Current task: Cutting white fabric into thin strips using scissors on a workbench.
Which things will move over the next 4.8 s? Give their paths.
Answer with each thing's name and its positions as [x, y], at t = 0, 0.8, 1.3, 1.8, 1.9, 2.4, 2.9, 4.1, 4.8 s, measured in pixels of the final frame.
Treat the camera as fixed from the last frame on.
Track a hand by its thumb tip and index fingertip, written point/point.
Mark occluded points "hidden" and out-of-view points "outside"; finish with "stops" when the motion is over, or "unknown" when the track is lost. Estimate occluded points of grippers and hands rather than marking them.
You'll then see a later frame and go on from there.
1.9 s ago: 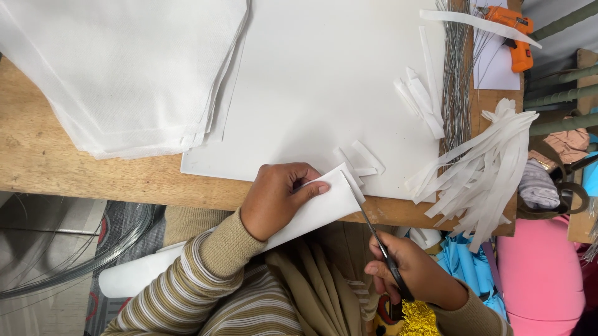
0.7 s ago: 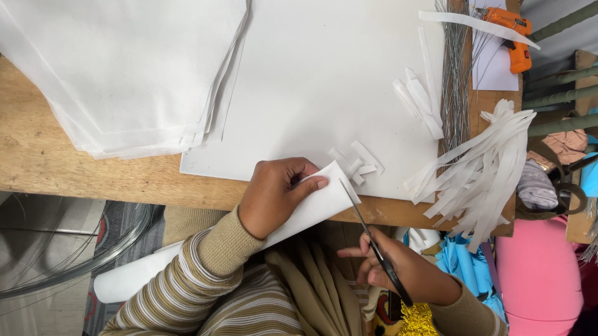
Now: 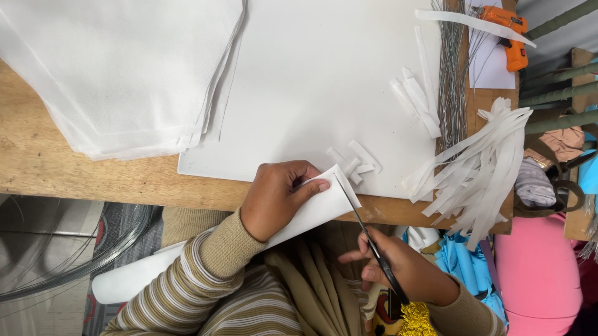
black-handled scissors: [369, 237] [365, 230] [395, 184] [403, 194] [385, 231] [375, 243] [371, 237] [369, 225] [362, 245]
long folded white fabric: [290, 224] [290, 229] [300, 234] [291, 228] [290, 227] [291, 229] [290, 229] [287, 231] [280, 220]
left hand: [327, 181]/[320, 188] [333, 189]/[325, 196] [340, 197]/[334, 194] [321, 189]/[316, 193] [318, 186]/[313, 190] [319, 189]/[315, 190] [321, 189]/[315, 191] [322, 187]/[317, 192] [307, 176]/[304, 177]
right hand: [357, 269]/[369, 259] [354, 257]/[368, 254] [348, 226]/[360, 200] [388, 200]/[372, 217] [366, 265]/[363, 244] [367, 284]/[364, 260] [362, 273]/[366, 259] [358, 255]/[372, 251] [353, 282]/[356, 264]

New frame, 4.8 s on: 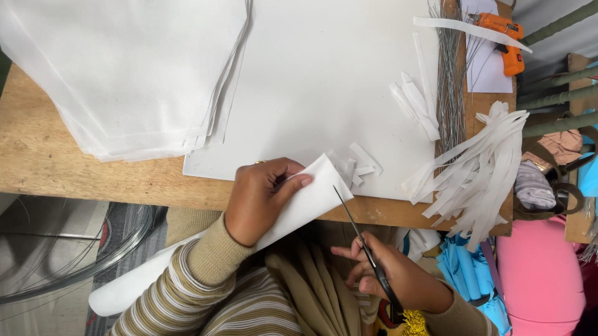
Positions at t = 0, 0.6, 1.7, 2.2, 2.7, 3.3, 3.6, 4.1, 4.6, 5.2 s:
black-handled scissors: [364, 245] [370, 238] [367, 229] [364, 237] [362, 235] [361, 234] [359, 230] [381, 204] [406, 196] [385, 235]
long folded white fabric: [284, 220] [290, 225] [289, 229] [282, 220] [285, 224] [283, 226] [283, 232] [284, 231] [289, 245] [261, 236]
left hand: [310, 177]/[307, 178] [320, 184]/[315, 185] [325, 186]/[320, 190] [314, 171]/[312, 172] [319, 179]/[317, 178] [321, 177]/[318, 179] [326, 186]/[320, 192] [327, 185]/[324, 185] [321, 212]/[316, 214] [284, 204]/[285, 207]
right hand: [356, 281]/[358, 264] [360, 266]/[367, 262] [356, 257]/[368, 253] [359, 271]/[357, 258] [352, 268]/[357, 257] [351, 265]/[363, 260] [355, 256]/[362, 258] [376, 204]/[358, 225] [347, 222]/[370, 210] [383, 247]/[372, 259]

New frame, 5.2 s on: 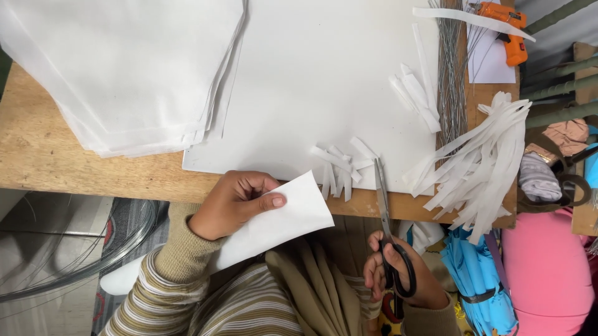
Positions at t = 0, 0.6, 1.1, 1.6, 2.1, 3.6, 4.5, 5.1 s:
black-handled scissors: [387, 229] [373, 232] [375, 239] [371, 246] [357, 260] [361, 240] [360, 241] [355, 233]
long folded white fabric: [262, 231] [260, 231] [258, 232] [257, 232] [258, 232] [274, 231] stops
left hand: [284, 199]/[285, 202] [282, 197]/[283, 199] [282, 197]/[284, 199] [282, 198]/[284, 200] [282, 198]/[285, 199] [305, 192]/[296, 197] [306, 190]/[297, 197] [308, 192]/[302, 194]
right hand: [385, 241]/[374, 254] [368, 250]/[364, 258] [370, 262]/[365, 267] [368, 279]/[365, 278] [353, 294]/[354, 288] [364, 227]/[355, 258] [347, 274]/[359, 264] [345, 268]/[356, 262]

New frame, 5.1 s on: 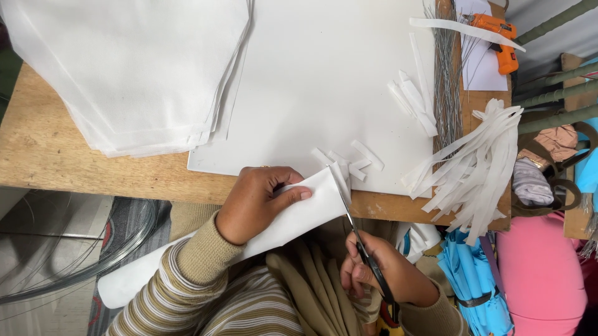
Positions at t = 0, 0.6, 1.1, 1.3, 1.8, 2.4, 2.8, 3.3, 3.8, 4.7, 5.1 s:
black-handled scissors: [356, 233] [353, 213] [354, 240] [355, 237] [359, 239] [356, 233] [355, 224] [410, 215] [386, 246] hidden hidden
long folded white fabric: [278, 229] [276, 217] [279, 218] [282, 223] [282, 225] [285, 227] [282, 220] [238, 223] [205, 290] hidden hidden
left hand: [311, 192]/[305, 195] [310, 179]/[299, 187] [308, 180]/[299, 182] [313, 186]/[303, 184] [315, 187]/[304, 189] [319, 190]/[314, 192] [318, 182]/[312, 188] [246, 185]/[257, 190] [322, 257]/[320, 245] [295, 265]/[296, 244] [300, 252]/[301, 238]
right hand: [347, 266]/[358, 262] [339, 239]/[355, 242] [348, 273]/[348, 261] [350, 271]/[348, 260] [348, 271]/[360, 264] [348, 265]/[361, 259] [343, 252]/[357, 252] [406, 269]/[388, 237] [332, 283]/[360, 264] unknown

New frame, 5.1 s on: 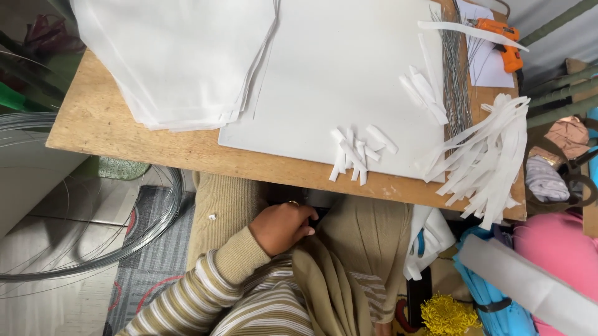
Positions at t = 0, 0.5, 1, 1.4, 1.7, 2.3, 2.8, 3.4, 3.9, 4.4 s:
black-handled scissors: hidden [515, 302] [466, 272] [431, 250] [451, 260] [473, 244] [565, 306] [411, 121] [433, 140] [439, 117]
thin white fabric strip: hidden hidden hidden hidden hidden hidden hidden hidden [396, 122] [371, 115]
left hand: [312, 232]/[313, 221] [299, 231]/[295, 217] [296, 231]/[292, 225] [301, 233]/[294, 230] [297, 233]/[289, 229] [356, 223]/[348, 230] [323, 212]/[310, 218] [305, 220]/[292, 212] [321, 180]/[323, 176] [375, 127]/[368, 126]

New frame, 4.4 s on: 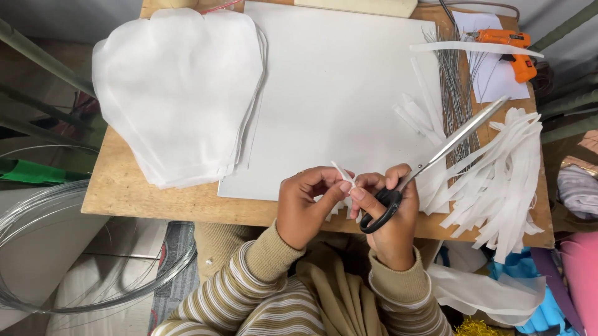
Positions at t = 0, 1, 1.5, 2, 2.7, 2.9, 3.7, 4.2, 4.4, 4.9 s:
black-handled scissors: [422, 168] [428, 170] [429, 172] [427, 173] [415, 172] [414, 178] [442, 81] [453, 79] [461, 87] [447, 118]
thin white fabric strip: [346, 177] [349, 195] [351, 181] [348, 175] [320, 166] [307, 165] [269, 108] stops
thin white fabric strip: hidden hidden hidden hidden hidden hidden [414, 105] [416, 99] [393, 108] [349, 151]
left hand: [355, 183]/[349, 181] [364, 199]/[354, 190] [355, 206]/[341, 192] [348, 200]/[340, 195] [285, 160]/[287, 163] [262, 141]/[264, 138] [337, 154]/[328, 129] [335, 161]/[337, 147] [345, 152]/[341, 121] [328, 136]/[329, 134]
right hand: [356, 186]/[390, 185] [363, 190]/[395, 185] [364, 191]/[396, 186] [361, 192]/[391, 190] [359, 194]/[382, 190] [361, 203]/[382, 197] [436, 117]/[447, 107] [426, 105]/[446, 106] [401, 109]/[433, 107] [383, 151]/[413, 147]

